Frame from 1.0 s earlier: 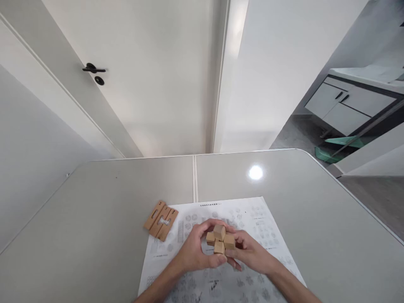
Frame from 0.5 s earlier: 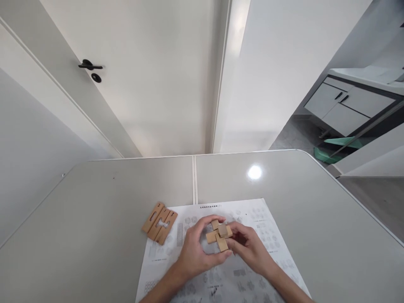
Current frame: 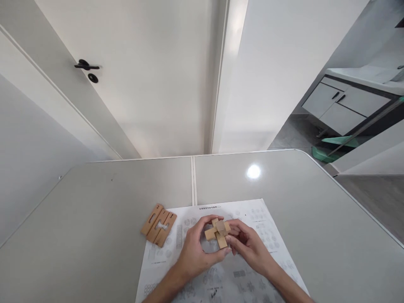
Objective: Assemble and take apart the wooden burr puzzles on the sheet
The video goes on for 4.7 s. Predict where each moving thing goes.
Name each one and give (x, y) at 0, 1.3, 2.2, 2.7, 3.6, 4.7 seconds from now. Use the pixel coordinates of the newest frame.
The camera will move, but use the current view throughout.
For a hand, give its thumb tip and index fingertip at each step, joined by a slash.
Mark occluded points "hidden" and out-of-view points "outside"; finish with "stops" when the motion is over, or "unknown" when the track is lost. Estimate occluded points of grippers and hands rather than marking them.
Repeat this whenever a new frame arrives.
light wooden block burr puzzle: (218, 233) (221, 226) (218, 224) (214, 230) (216, 238) (216, 241)
left hand: (226, 250)/(221, 220) (214, 229)/(218, 226) (210, 222)/(213, 216) (195, 236)/(201, 229) (219, 261)/(214, 217) (223, 263)/(221, 225)
right hand: (226, 234)/(220, 230) (228, 230)/(226, 226) (228, 231)/(231, 234) (229, 233)/(233, 235) (231, 247)/(228, 241) (229, 253)/(226, 248)

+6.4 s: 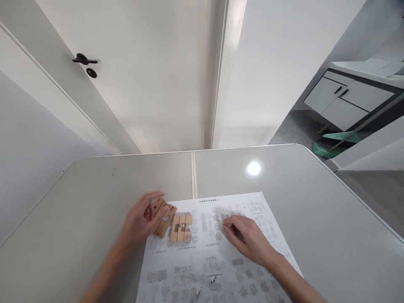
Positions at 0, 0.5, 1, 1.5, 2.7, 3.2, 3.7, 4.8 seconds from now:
left hand: (164, 207)/(164, 198) (152, 190)/(150, 194) stops

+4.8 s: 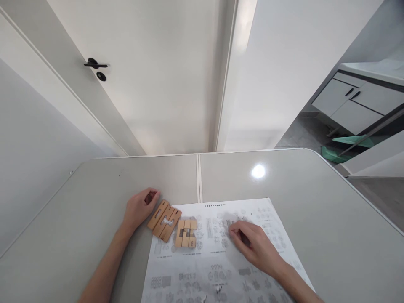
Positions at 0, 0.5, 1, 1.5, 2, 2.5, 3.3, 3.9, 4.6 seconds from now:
brown slotted wooden slat: (158, 215) (158, 215) (158, 215) (163, 209) (163, 210) (165, 209) (165, 214) (162, 209) (157, 212)
brown notched wooden slat: (171, 226) (171, 226) (171, 226) (173, 223) (173, 223) (175, 223) (175, 213) (180, 215) (180, 215)
brown notched wooden slat: (164, 221) (164, 221) (164, 221) (169, 215) (169, 215) (170, 215) (169, 216) (169, 215) (162, 219)
left hand: (158, 193)/(157, 197) (162, 198)/(158, 199) (168, 219)/(158, 213) (171, 219)/(159, 227) (170, 220)/(158, 227) (170, 221)/(158, 227) (171, 220)/(161, 225) (169, 219)/(159, 215) (158, 228)/(151, 227)

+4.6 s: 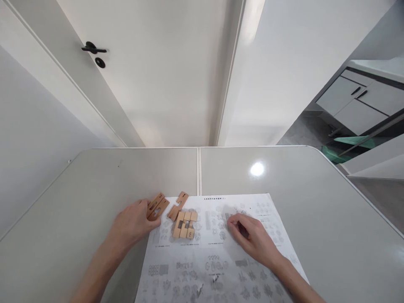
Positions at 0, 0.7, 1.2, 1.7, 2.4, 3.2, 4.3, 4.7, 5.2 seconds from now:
brown slotted wooden slat: (155, 202) (156, 201) (207, 221) (234, 220) (234, 215) (240, 216) (245, 202) (242, 205) (236, 211)
brown notched wooden slat: (177, 206) (177, 206) (177, 206) (177, 206) (180, 200) (206, 205) (233, 212) stops
brown notched wooden slat: (160, 209) (159, 202) (212, 225) (235, 231) (238, 227) (255, 249) (258, 228) (261, 226) (257, 231)
left hand: (156, 218)/(149, 217) (152, 211)/(151, 216) (206, 235)/(205, 232) (187, 207)/(186, 209) (179, 207)/(170, 217) (197, 212)/(202, 216) (230, 217)/(234, 222) (228, 215)/(232, 218) (230, 219)/(231, 225)
right hand: (232, 224)/(231, 232) (232, 224)/(231, 232) (234, 234)/(224, 221) (242, 215)/(245, 232) (245, 208)/(236, 218) (248, 210)/(247, 225) (249, 214)/(247, 211) (247, 217)/(245, 213) (247, 224)/(244, 225)

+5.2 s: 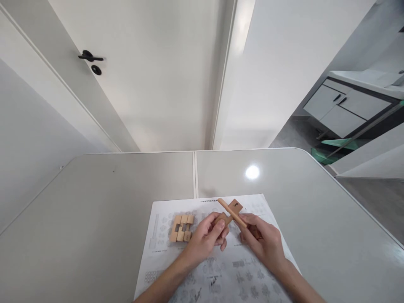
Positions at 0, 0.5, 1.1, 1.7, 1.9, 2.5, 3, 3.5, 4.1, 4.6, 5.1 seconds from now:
brown slotted wooden slat: (232, 213) (227, 221) (227, 221) (222, 215) (226, 218) (229, 223) (227, 227) (226, 230) (229, 232) (232, 238) (232, 253)
brown notched wooden slat: (229, 213) (229, 215) (231, 214) (226, 208) (232, 210) (238, 219) (235, 242) (230, 247) (227, 251) (227, 256) (225, 258)
brown notched wooden slat: (252, 231) (249, 238) (251, 240) (253, 220) (249, 205) (254, 200) (249, 204) (232, 219) (222, 233) (218, 241) (215, 251)
left hand: (226, 220)/(227, 227) (226, 221)/(227, 226) (226, 223)/(230, 226) (222, 216)/(223, 221) (223, 219)/(224, 225) (227, 221)/(228, 224) (223, 218)/(224, 230) (222, 216)/(223, 230) (220, 217)/(220, 232) (219, 217)/(218, 236) (224, 219)/(224, 237)
right hand: (242, 225)/(240, 226) (239, 230)/(234, 233) (240, 232)/(234, 235) (251, 211)/(250, 208) (260, 201)/(255, 197) (256, 202)/(254, 203) (256, 202)/(245, 206) (244, 226)/(229, 213) (235, 236)/(222, 217) (230, 238)/(229, 232) (232, 248)/(237, 248)

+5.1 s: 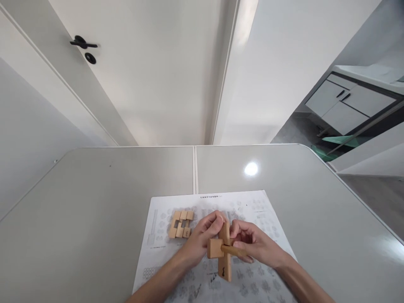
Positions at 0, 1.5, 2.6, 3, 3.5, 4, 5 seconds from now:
light wooden block burr puzzle: (181, 225) (181, 225) (181, 225) (181, 225) (188, 226) (216, 227) (215, 222)
brown slotted wooden slat: (234, 251) (256, 193) stops
brown notched wooden slat: (226, 257) (256, 193) stops
brown notched wooden slat: (215, 248) (254, 193) stops
left hand: (225, 216)/(224, 234) (227, 214)/(232, 222) (202, 224)/(203, 224) (182, 250)/(182, 207) (195, 241)/(199, 214) (224, 240)/(227, 216) (212, 233)/(209, 201)
right hand: (232, 245)/(238, 245) (258, 196)/(254, 201) (252, 202)/(243, 211) (235, 216)/(231, 222) (232, 221)/(228, 225) (234, 220)/(232, 226) (223, 241)/(221, 213)

